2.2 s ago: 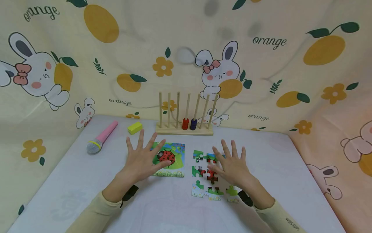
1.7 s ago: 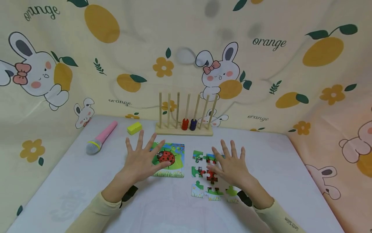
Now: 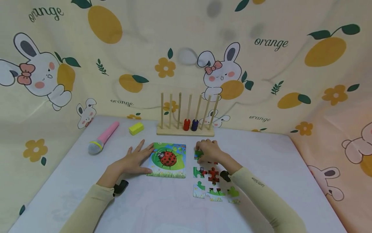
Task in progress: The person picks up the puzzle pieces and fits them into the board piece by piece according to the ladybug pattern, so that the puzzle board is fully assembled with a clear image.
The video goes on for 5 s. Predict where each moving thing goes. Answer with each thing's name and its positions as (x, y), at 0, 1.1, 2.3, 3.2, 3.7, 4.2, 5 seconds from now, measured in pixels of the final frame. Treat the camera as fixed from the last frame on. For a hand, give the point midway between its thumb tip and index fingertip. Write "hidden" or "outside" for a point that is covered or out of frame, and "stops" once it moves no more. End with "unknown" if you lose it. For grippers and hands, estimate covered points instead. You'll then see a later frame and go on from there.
green corner puzzle piece: (199, 155) (199, 154) (160, 148) stops
right hand: (200, 156) (199, 156) (168, 147) (161, 152) (166, 155) unknown

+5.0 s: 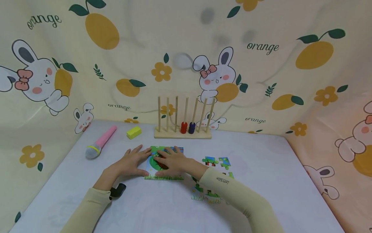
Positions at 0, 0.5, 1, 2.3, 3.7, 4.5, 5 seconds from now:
blue-green edge puzzle piece: (209, 161) (209, 161) hidden (209, 159) (209, 159) (184, 153) (169, 151)

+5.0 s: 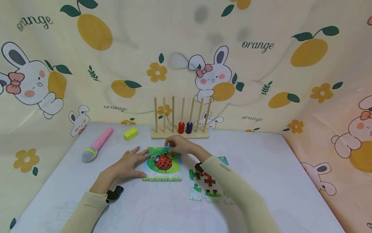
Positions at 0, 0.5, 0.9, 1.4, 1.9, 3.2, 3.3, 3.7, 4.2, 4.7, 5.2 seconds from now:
right hand: (171, 150) (167, 151) (165, 151) (164, 151) (163, 153) (163, 154) (163, 154) (164, 159) (160, 168) stops

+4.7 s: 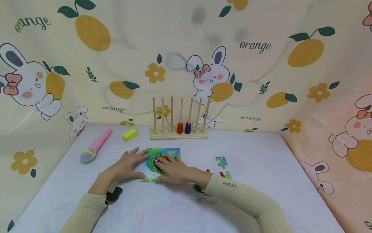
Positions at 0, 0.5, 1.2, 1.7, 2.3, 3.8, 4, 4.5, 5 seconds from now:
blue corner puzzle piece: (221, 162) (221, 162) (221, 162) (221, 160) (221, 160) (203, 158) (189, 154) (173, 152) (173, 152)
right hand: (159, 170) (159, 170) (181, 159) (221, 157) (224, 160) (206, 154) (192, 152) (175, 151) (174, 154)

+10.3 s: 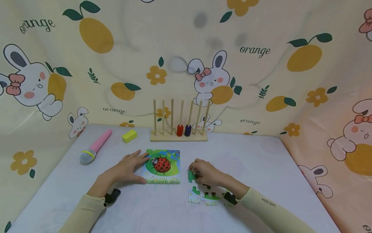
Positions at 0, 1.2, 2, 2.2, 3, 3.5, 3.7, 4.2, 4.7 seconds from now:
ladybug head puzzle piece: (193, 175) (154, 160) (151, 163) stops
right hand: (196, 175) (157, 163) (154, 166) (154, 166) (155, 165) (154, 164) (151, 170) unknown

